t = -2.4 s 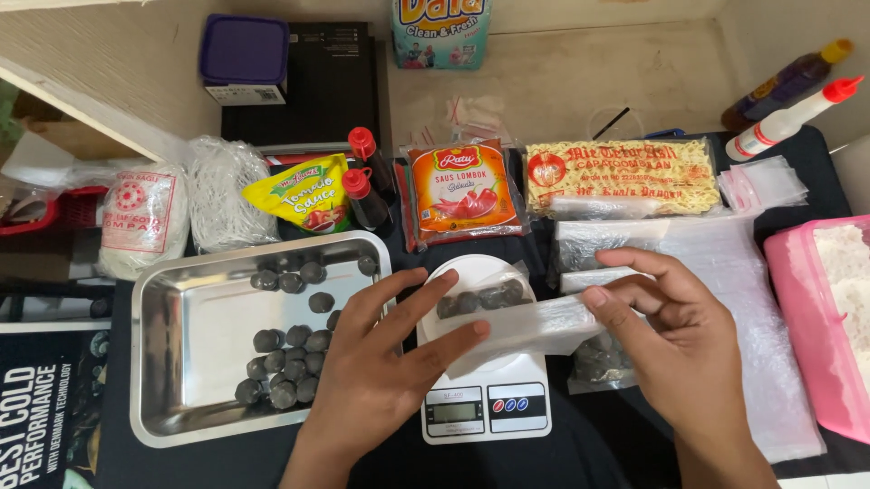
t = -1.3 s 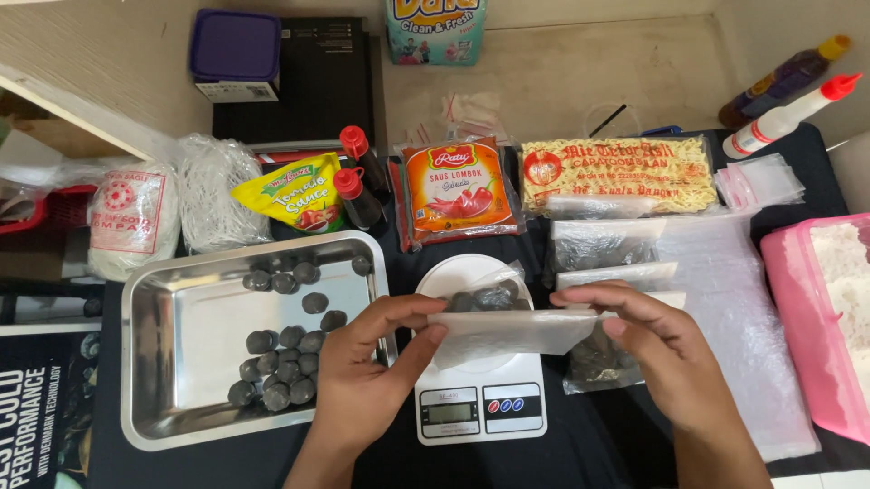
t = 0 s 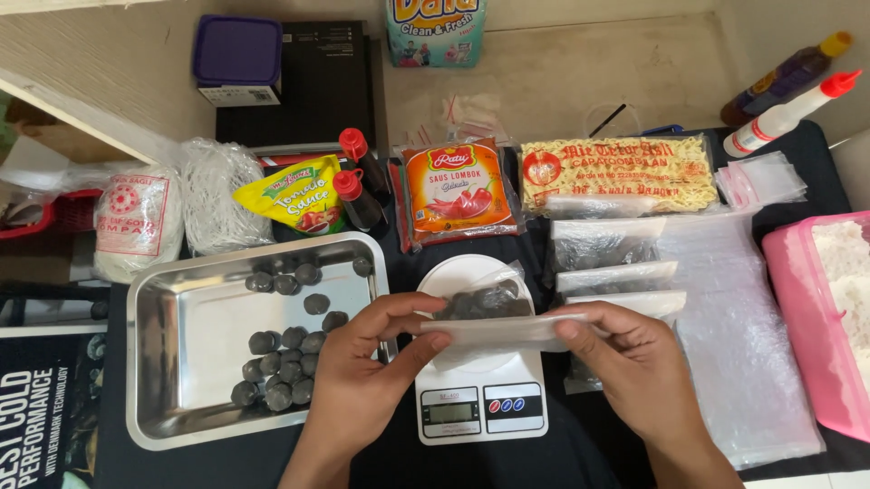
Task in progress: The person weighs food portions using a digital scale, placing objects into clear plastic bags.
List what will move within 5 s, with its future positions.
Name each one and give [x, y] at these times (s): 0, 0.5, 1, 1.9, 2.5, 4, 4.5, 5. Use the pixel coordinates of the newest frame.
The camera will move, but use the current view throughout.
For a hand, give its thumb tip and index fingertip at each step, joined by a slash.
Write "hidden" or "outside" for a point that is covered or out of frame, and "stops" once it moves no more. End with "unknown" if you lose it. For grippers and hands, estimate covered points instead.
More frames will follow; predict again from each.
left hand: [443, 335]/[439, 308] [451, 348]/[447, 293] [470, 347]/[469, 355] [422, 338]/[428, 316] [401, 342]/[422, 315] [438, 366]/[444, 346] [421, 356]/[425, 352] [443, 390]/[445, 340]
right hand: [562, 326]/[545, 320] [562, 325]/[546, 321] [562, 332]/[546, 326] [567, 320]/[545, 314] [559, 325]/[547, 300] [555, 328]/[544, 300] [549, 333]/[542, 295] [555, 331]/[541, 322]

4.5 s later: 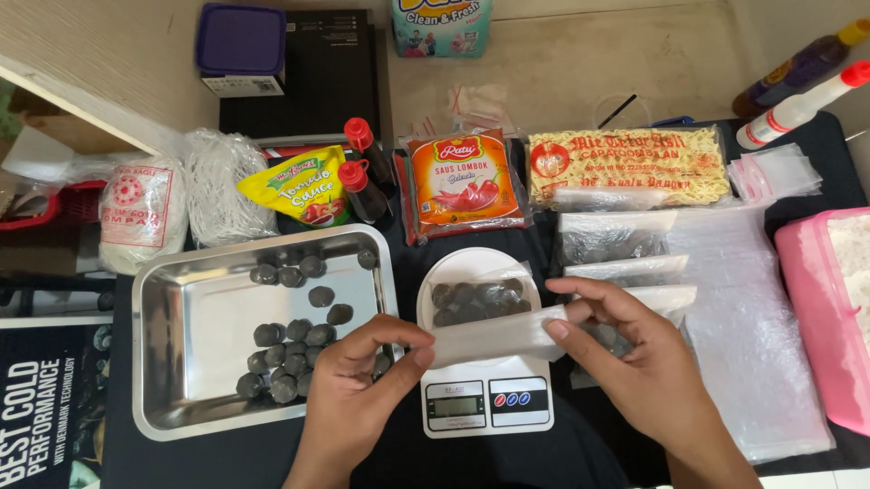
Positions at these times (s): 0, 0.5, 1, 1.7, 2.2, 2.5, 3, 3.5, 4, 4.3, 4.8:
left hand: [426, 350]/[430, 346] [449, 384]/[450, 334] [433, 348]/[439, 340] [427, 333]/[434, 316] [430, 332]/[434, 308] [441, 335]/[442, 310] [440, 331]/[446, 313] [441, 329]/[437, 310] [450, 337]/[445, 308] [446, 333]/[449, 316] [445, 333]/[451, 314]
right hand: [556, 327]/[550, 289] [562, 325]/[547, 316] [555, 342]/[537, 326] [563, 324]/[539, 306] [545, 333]/[534, 297] [533, 334]/[523, 312] [530, 327]/[516, 317] [546, 313]/[523, 312] [551, 321]/[533, 314] [544, 332]/[524, 311] [548, 319]/[523, 314]

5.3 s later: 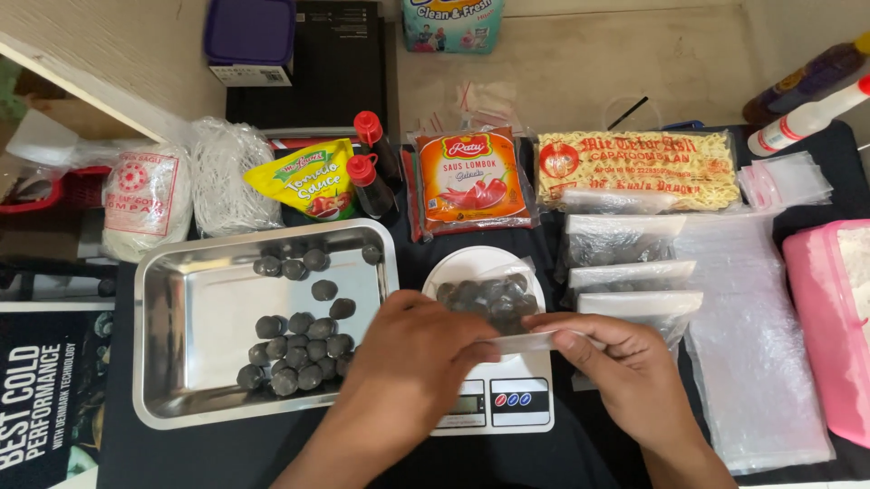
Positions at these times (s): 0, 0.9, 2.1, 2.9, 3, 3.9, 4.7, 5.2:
left hand: [496, 348]/[493, 347] [435, 346]/[434, 331] [446, 360]/[460, 350] [449, 349]/[449, 355] [446, 347]/[448, 353] [458, 363]/[460, 357] [442, 356]/[441, 344] [435, 363]/[444, 373]
right hand: [557, 333]/[532, 330] [552, 337]/[540, 311] [550, 372]/[548, 317] [560, 346]/[547, 338] [561, 345]/[547, 339] [556, 359]/[544, 353] [557, 349]/[548, 334] [556, 352]/[564, 331]

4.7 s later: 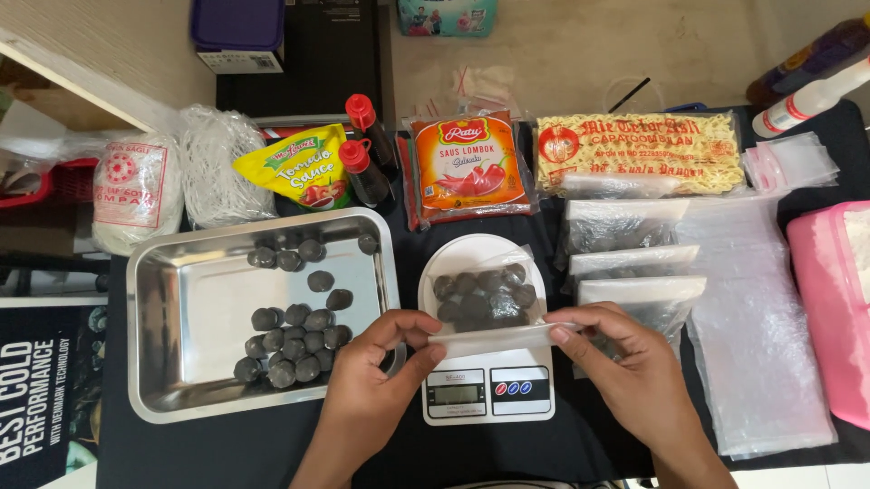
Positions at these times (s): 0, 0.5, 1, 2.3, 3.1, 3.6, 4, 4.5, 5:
clear plastic bag of dark balls: [487, 303] [490, 308] [490, 310] [498, 320] [515, 329] [500, 321] stops
left hand: [439, 346]/[438, 333] [432, 352]/[442, 363] [455, 380]/[462, 354] [430, 309]/[439, 304] [454, 336]/[469, 329] [441, 316]/[449, 294] [437, 318]/[429, 308] [437, 329]/[450, 328] [439, 334]/[456, 324]
right hand: [557, 336]/[548, 321] [556, 340]/[564, 318] [546, 377]/[544, 342] [571, 303]/[558, 294] [575, 327]/[566, 319] [575, 310]/[564, 296] [576, 310]/[566, 295] [576, 308]/[574, 306] [575, 308]/[574, 307]

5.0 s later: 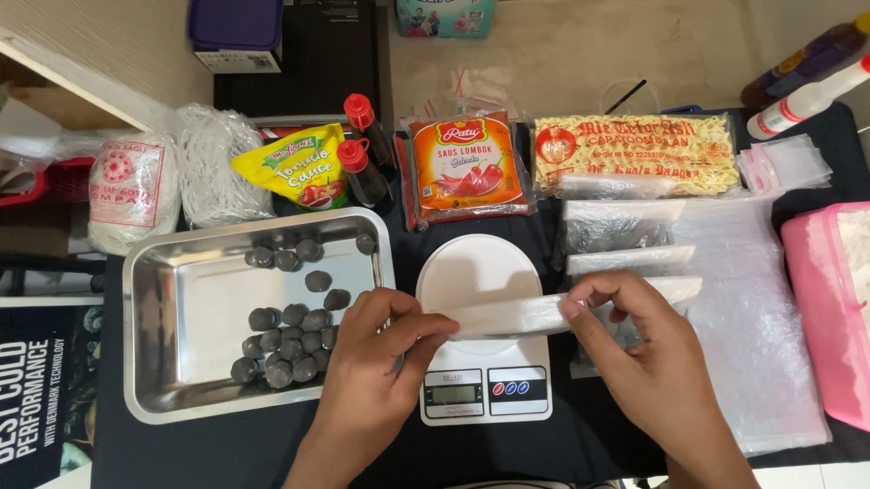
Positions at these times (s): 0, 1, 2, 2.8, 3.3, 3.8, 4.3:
clear plastic bag of dark balls: [503, 318] [500, 318] [499, 325] [638, 379] [646, 363] stops
left hand: [437, 334]/[454, 323] [437, 326]/[447, 314] [434, 312]/[441, 312] [589, 356]/[588, 360] [595, 330]/[599, 310] [594, 326]/[594, 320] [594, 329]/[594, 321]
right hand: [572, 307]/[572, 307] [569, 310]/[551, 301] [568, 297]/[560, 290] [702, 346]/[684, 344] [702, 322]/[688, 321] [699, 319]/[686, 311] [705, 319]/[692, 314]

